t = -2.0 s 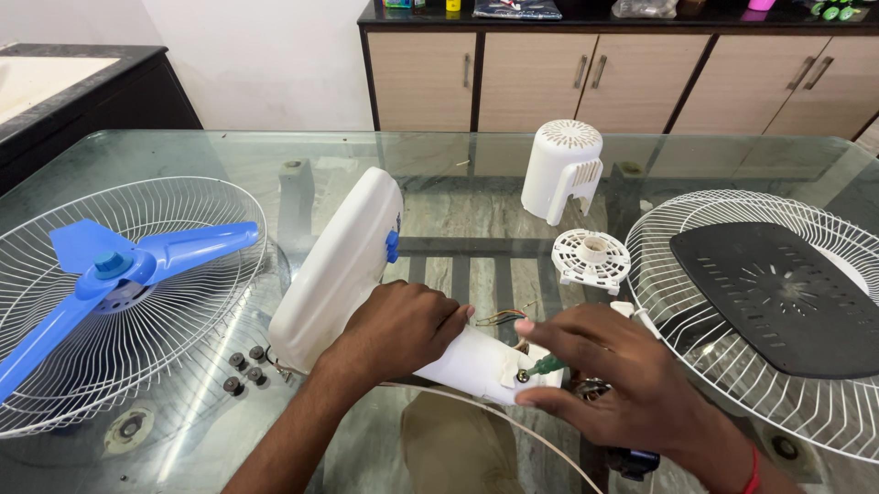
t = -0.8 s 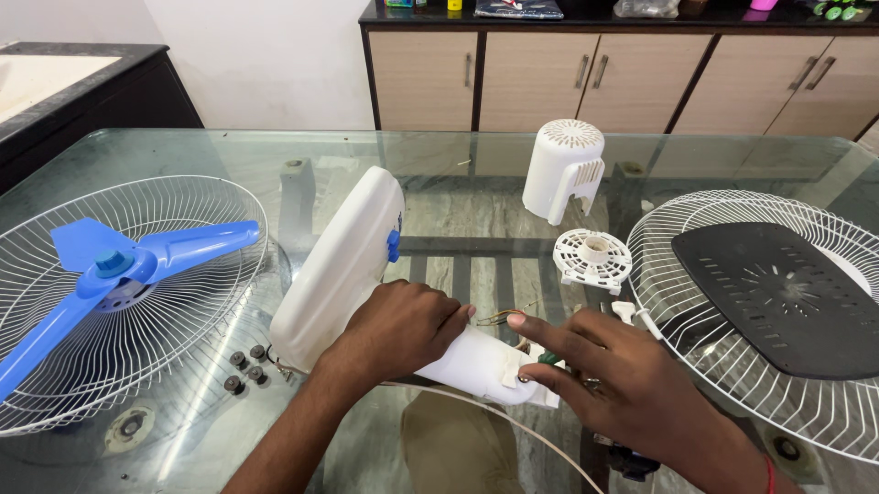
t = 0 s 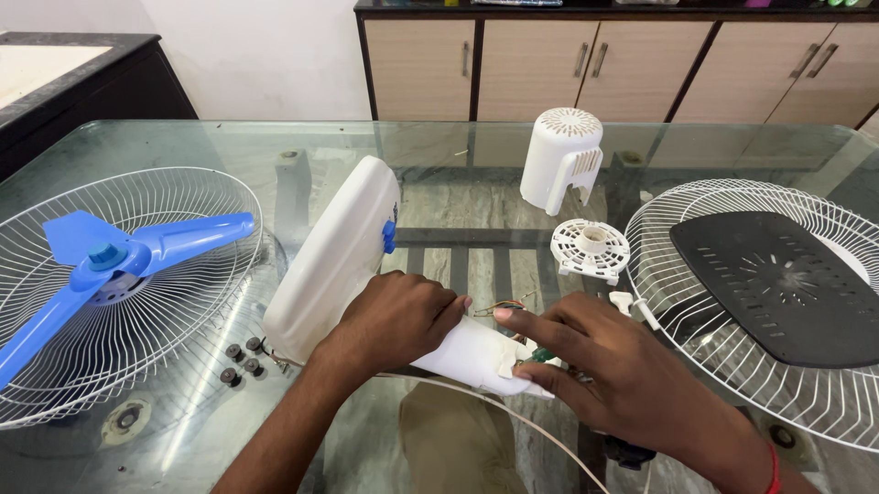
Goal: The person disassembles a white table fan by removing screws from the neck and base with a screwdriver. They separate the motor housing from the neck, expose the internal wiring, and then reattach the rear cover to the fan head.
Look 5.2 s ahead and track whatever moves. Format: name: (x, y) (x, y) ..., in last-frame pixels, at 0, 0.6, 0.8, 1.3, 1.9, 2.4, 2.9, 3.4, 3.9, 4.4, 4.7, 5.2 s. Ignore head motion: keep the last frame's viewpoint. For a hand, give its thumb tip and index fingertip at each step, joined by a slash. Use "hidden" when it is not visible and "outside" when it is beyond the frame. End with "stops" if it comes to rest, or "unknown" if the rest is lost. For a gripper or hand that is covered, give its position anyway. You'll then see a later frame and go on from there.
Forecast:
green-handled screwdriver: (541, 354) (551, 356) (547, 353) (551, 348) (551, 340) (554, 346) (559, 343) (558, 351) (556, 343) (558, 349) (553, 339) (558, 353)
right hand: (525, 379)/(500, 309) (565, 374)/(509, 315) (534, 382)/(514, 295) (530, 369)/(509, 301) (531, 365)/(522, 309) (536, 370)/(515, 295) (530, 361)/(524, 303) (560, 374)/(517, 300) (530, 365)/(528, 302) (567, 376)/(523, 299) (540, 368)/(522, 303) (558, 367)/(532, 299)

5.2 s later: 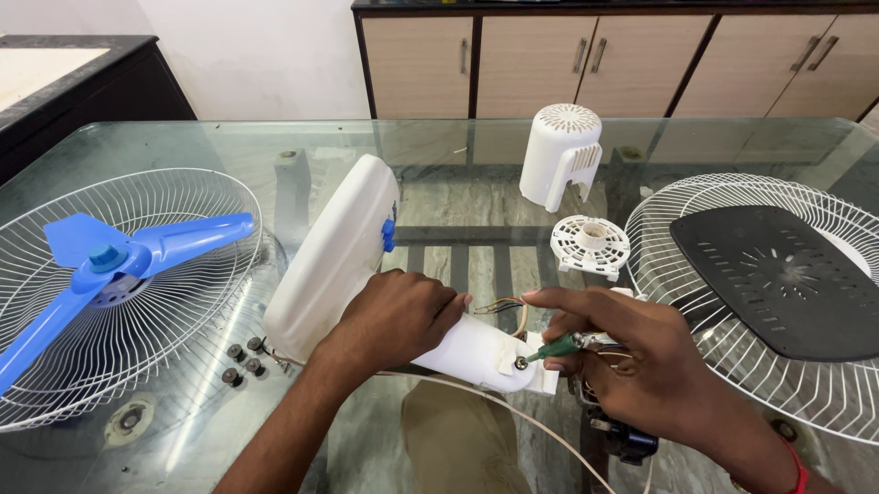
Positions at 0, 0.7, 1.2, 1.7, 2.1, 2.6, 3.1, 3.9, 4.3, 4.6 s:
green-handled screwdriver: (558, 347) (543, 347) (537, 348) (552, 349) (545, 351) (555, 351) (548, 346) (543, 351) (556, 357) (546, 343)
left hand: (465, 301)/(433, 325) (466, 301)/(436, 325) (465, 303)/(435, 326) (467, 307)/(445, 326) (509, 391)/(519, 342) stops
right hand: (558, 361)/(531, 293) (534, 373)/(515, 321) (554, 369)/(513, 322) (552, 363)/(518, 314) (533, 393)/(513, 326) (575, 364)/(520, 304) (535, 374)/(511, 314) (531, 388)/(505, 320) (579, 366)/(522, 307) (542, 385)/(517, 311)

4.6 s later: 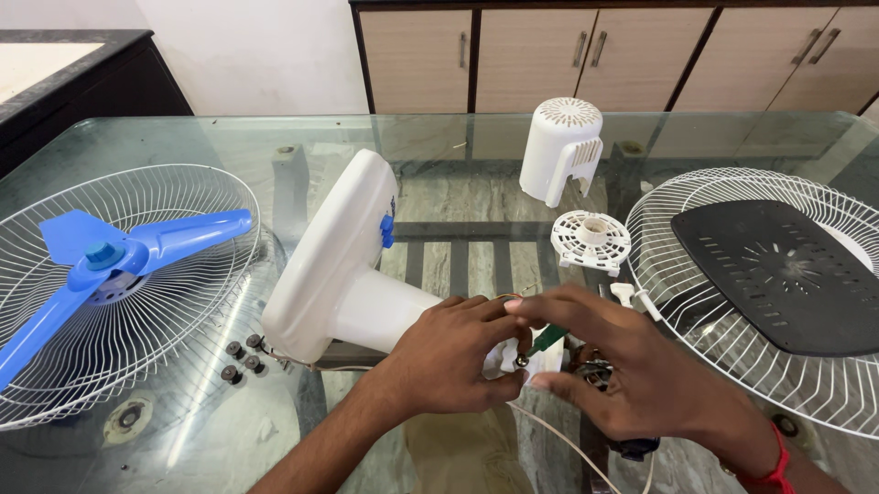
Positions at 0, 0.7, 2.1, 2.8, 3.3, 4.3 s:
green-handled screwdriver: (547, 338) (549, 337) (559, 336) (568, 337) (561, 332) (561, 332)
right hand: (542, 380)/(517, 306) (565, 359)/(521, 308) (573, 360)/(522, 284) (562, 355)/(531, 296) (537, 364)/(531, 308) (539, 360)/(531, 308)

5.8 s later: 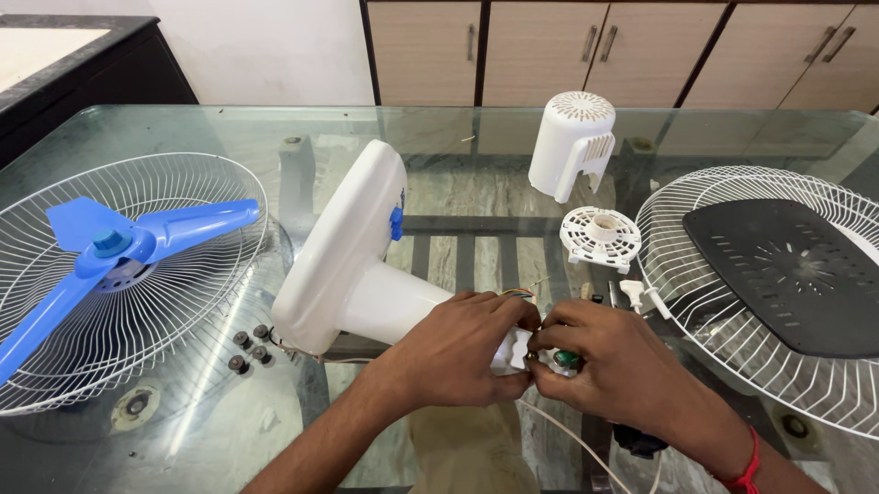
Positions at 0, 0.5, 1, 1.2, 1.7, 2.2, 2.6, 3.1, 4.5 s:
green-handled screwdriver: (566, 360) (547, 359) (547, 364) (550, 366) (537, 375) (538, 379) (556, 370) (537, 384) (722, 276)
long metal bolt: (532, 355) (527, 357) (529, 359) (528, 358) (530, 355) (530, 357) (525, 359) (526, 353) (643, 251)
left hand: (521, 382)/(528, 325) (511, 387)/(521, 329) (513, 387)/(526, 323) (513, 394)/(527, 320) (508, 391)/(519, 326) (510, 392)/(526, 328) (510, 399)/(516, 335) (508, 390)/(519, 326) (514, 389)/(523, 319)
right hand: (540, 372)/(533, 345) (532, 379)/(534, 345) (535, 383)/(537, 352) (534, 382)/(533, 345) (520, 385)/(541, 328) (526, 386)/(543, 328) (522, 374)/(535, 323) (523, 373)/(519, 296) (677, 240)/(670, 220)

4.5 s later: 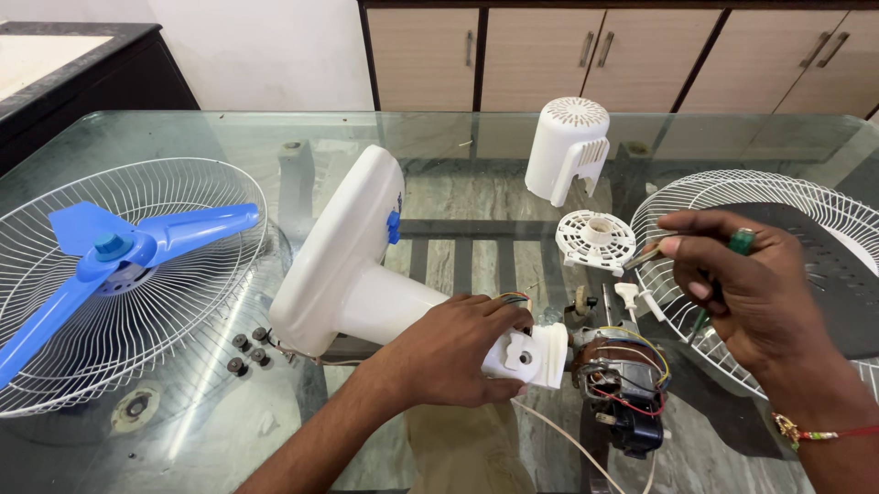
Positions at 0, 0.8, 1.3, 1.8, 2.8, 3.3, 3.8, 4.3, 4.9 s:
green-handled screwdriver: (720, 283) (684, 284) (689, 279) (712, 322) (715, 268) (647, 306) (570, 343) (516, 452) (494, 436)
long metal bolt: (641, 258) (630, 265) (644, 293) (680, 349) (682, 356) stops
left hand: (513, 395)/(522, 325) (517, 397)/(526, 326) (518, 399)/(527, 327) (518, 399)/(527, 327) (518, 399)/(527, 330) (518, 400)/(525, 339) (516, 399)/(525, 337) (478, 402)/(489, 320) (475, 398)/(488, 313)
right hand: (675, 247)/(668, 227) (636, 258)/(634, 256) (648, 293)/(649, 283) (693, 359)/(690, 345) (661, 279)/(670, 271) (630, 279)/(626, 308) (560, 380)/(552, 347) (531, 484)/(526, 456) (498, 439)/(508, 422)

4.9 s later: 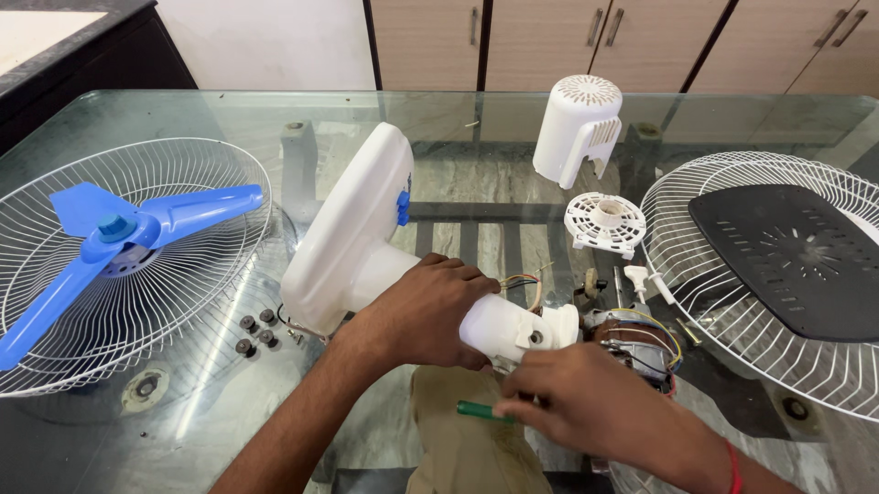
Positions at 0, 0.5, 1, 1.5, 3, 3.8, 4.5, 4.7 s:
left hand: (479, 376)/(492, 292) (476, 357)/(484, 300) (476, 358)/(481, 301) (465, 354)/(483, 304) stops
right hand: (502, 417)/(511, 400) (511, 354)/(535, 323) (508, 353)/(537, 322) (542, 352)/(501, 330) (540, 352)/(524, 345) (541, 353)/(512, 339) (531, 356)/(512, 322) (541, 354)/(514, 341)

